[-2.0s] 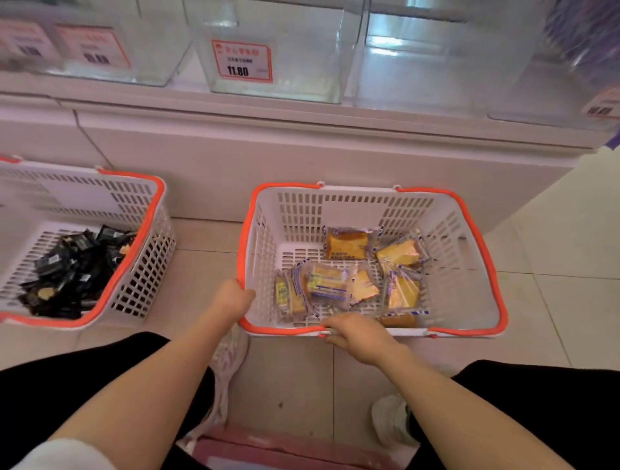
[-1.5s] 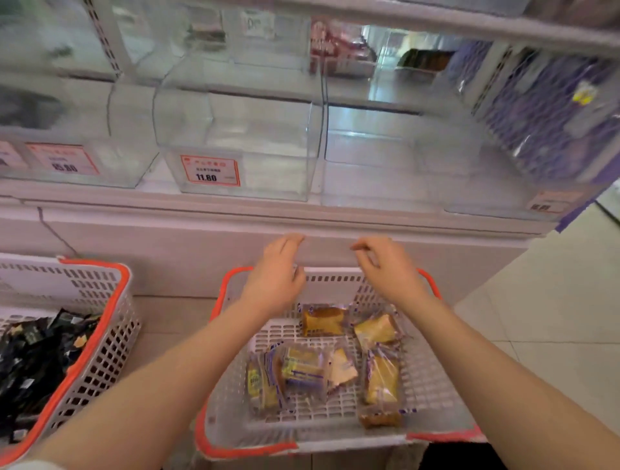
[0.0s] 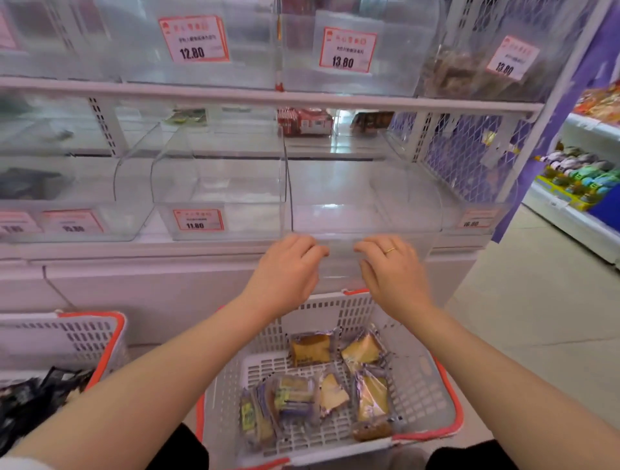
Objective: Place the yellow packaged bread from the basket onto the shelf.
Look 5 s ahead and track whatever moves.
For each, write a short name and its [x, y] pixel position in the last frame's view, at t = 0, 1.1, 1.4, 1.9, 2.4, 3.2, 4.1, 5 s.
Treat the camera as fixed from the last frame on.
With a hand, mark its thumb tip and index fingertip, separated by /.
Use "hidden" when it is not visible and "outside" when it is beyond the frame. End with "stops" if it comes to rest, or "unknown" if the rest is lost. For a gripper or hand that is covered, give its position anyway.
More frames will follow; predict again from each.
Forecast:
yellow packaged bread slice: [373, 428] [326, 369] [315, 347] [325, 294] [320, 317] [336, 198] [329, 182] [322, 188]
left hand: [304, 271]/[316, 257] [313, 363]/[310, 343] [307, 350]/[307, 335] [309, 300]/[302, 288] [301, 249]/[302, 227] [271, 148]/[282, 152] [302, 168]/[292, 153] [268, 205]/[273, 200]
right hand: [365, 256]/[360, 250] [344, 353]/[348, 355] [348, 327]/[342, 330] [370, 267]/[387, 251] [339, 332]/[339, 304] [394, 172]/[390, 177] [335, 185]/[340, 177] [344, 189]/[336, 190]

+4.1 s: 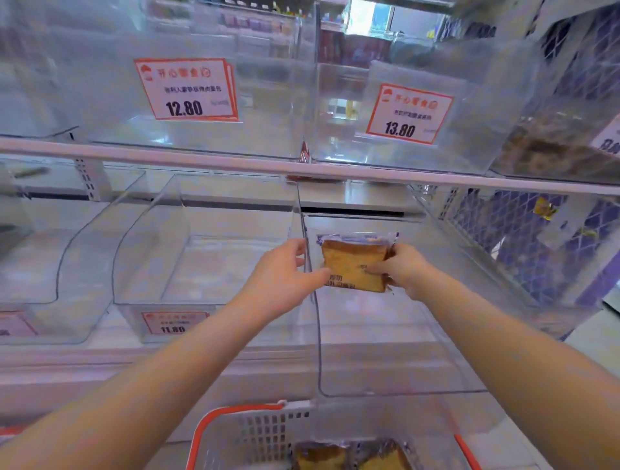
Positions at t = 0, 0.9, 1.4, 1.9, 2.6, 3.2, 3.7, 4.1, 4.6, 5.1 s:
yellow packaged bread slice: outside outside outside outside outside outside outside outside outside [414, 438]
left hand: [329, 264]/[313, 236] [278, 316]/[286, 311] outside outside outside outside outside outside [332, 442]/[358, 452] [313, 343]/[335, 346]
right hand: [364, 270]/[368, 256] [401, 324]/[389, 324] outside outside outside outside outside outside outside [456, 439]/[466, 416]

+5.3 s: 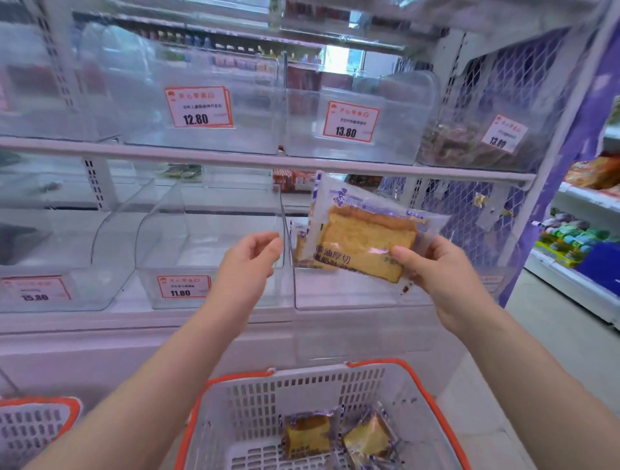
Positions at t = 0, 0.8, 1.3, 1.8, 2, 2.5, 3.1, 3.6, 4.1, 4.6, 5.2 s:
yellow packaged bread slice: [366, 242] [328, 260] [319, 253] stops
yellow packaged bread slice: outside outside outside outside outside outside outside outside [339, 416] [349, 342] [336, 296]
left hand: [278, 239]/[282, 231] [298, 249]/[292, 233] [279, 273]/[286, 265] [270, 444]/[274, 452] outside outside outside outside [290, 415]/[295, 412] [295, 319]/[288, 327] [283, 254]/[281, 260]
right hand: [388, 249]/[397, 239] [336, 258]/[347, 255] [346, 258]/[340, 259] [331, 457]/[332, 468] outside outside outside [330, 461]/outside [389, 392]/[378, 400] [405, 325]/[404, 336] [392, 265]/[389, 269]

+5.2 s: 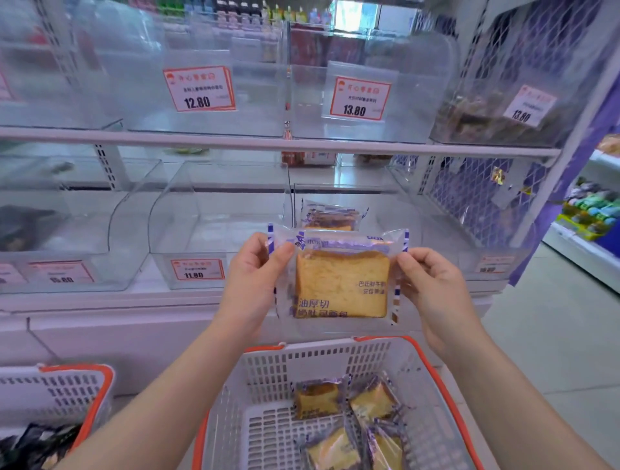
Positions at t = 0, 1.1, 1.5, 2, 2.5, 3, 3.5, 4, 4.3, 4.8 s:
yellow packaged bread slice: [342, 281] [353, 250] [329, 248] [329, 242] stops
yellow packaged bread slice: [386, 450] [386, 450] [386, 450] [386, 450] [386, 450] [384, 458] [340, 467] [337, 469] [334, 441] [344, 427]
left hand: [289, 244]/[287, 251] [310, 248]/[298, 225] [311, 246]/[300, 226] [287, 332]/[291, 328] outside/[319, 469] outside [311, 466]/[312, 464] [289, 459]/[292, 458] [309, 424]/[301, 398] [330, 401]/[333, 397]
right hand: [398, 254]/[394, 258] [366, 252]/[369, 241] [347, 248]/[357, 243] [361, 352]/[355, 354] [387, 450]/[396, 465] [380, 463]/[396, 465] [347, 468]/outside outside/[356, 467] [366, 442]/[355, 434] [378, 403]/[385, 375]

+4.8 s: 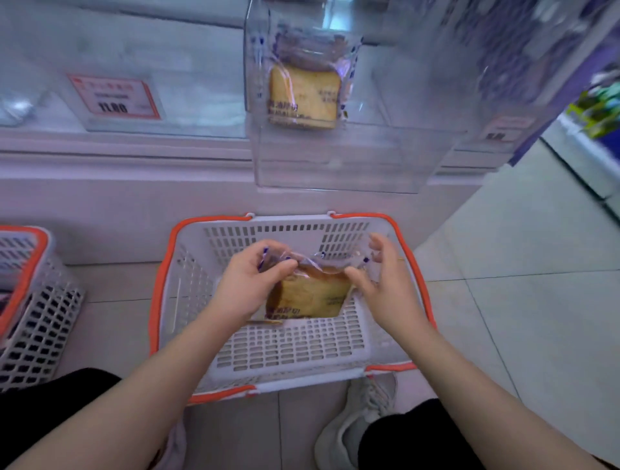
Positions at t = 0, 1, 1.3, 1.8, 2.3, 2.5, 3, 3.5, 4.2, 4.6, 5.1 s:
yellow packaged bread slice: [308, 292] [339, 103] [381, 26] [324, 119] [304, 95] [305, 86] stops
yellow packaged bread slice: [343, 277] [343, 277] [343, 277] [343, 277] [343, 277] [343, 277] [343, 277] [325, 295] [318, 285] [320, 249] [319, 230]
left hand: [292, 264]/[295, 258] outside [248, 13]/[240, 14] [266, 73]/[259, 42] [231, 76]/[250, 79] [247, 185]/[255, 186] [273, 289]/[273, 291] [277, 292]/[281, 295] [318, 275]/[316, 260] [291, 234]/[293, 225] [254, 209]/[260, 208]
right hand: [346, 268]/[357, 243] [378, 120]/[384, 89] [398, 42]/[415, 14] [336, 111]/[345, 112] [341, 59]/[335, 60] [321, 176]/[323, 189] [360, 275]/[364, 263] [336, 300]/[345, 304] [325, 276]/[340, 237] [342, 271]/[339, 262] [366, 216]/[355, 210]

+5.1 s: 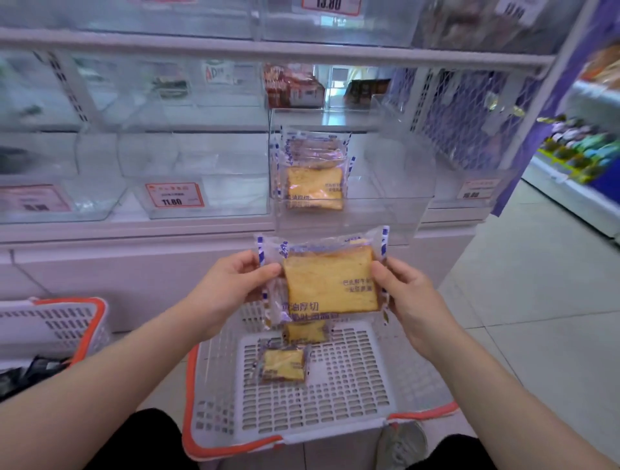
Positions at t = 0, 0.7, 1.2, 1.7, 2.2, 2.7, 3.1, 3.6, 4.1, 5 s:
yellow packaged bread slice: [328, 280] [320, 223] [346, 145] [326, 191] [319, 196] stops
yellow packaged bread slice: [284, 363] [284, 363] [284, 363] [284, 363] [284, 363] [284, 363] [284, 363] [288, 365] [313, 357] [330, 311]
left hand: [277, 267]/[283, 266] [253, 185]/[270, 188] [274, 142]/[262, 123] [295, 208]/[274, 151] [297, 205]/[276, 155] [281, 288]/[273, 272] [260, 356]/[258, 357] [261, 371]/[260, 384] [284, 354]/[289, 351] [281, 277]/[279, 286]
right hand: [364, 267]/[354, 263] [376, 205]/[359, 209] [368, 151]/[377, 135] [339, 191]/[348, 188] [339, 186]/[350, 192] [315, 285]/[313, 291] [330, 354]/[333, 362] [323, 381]/[328, 393] [325, 346]/[322, 351] [371, 290]/[358, 277]

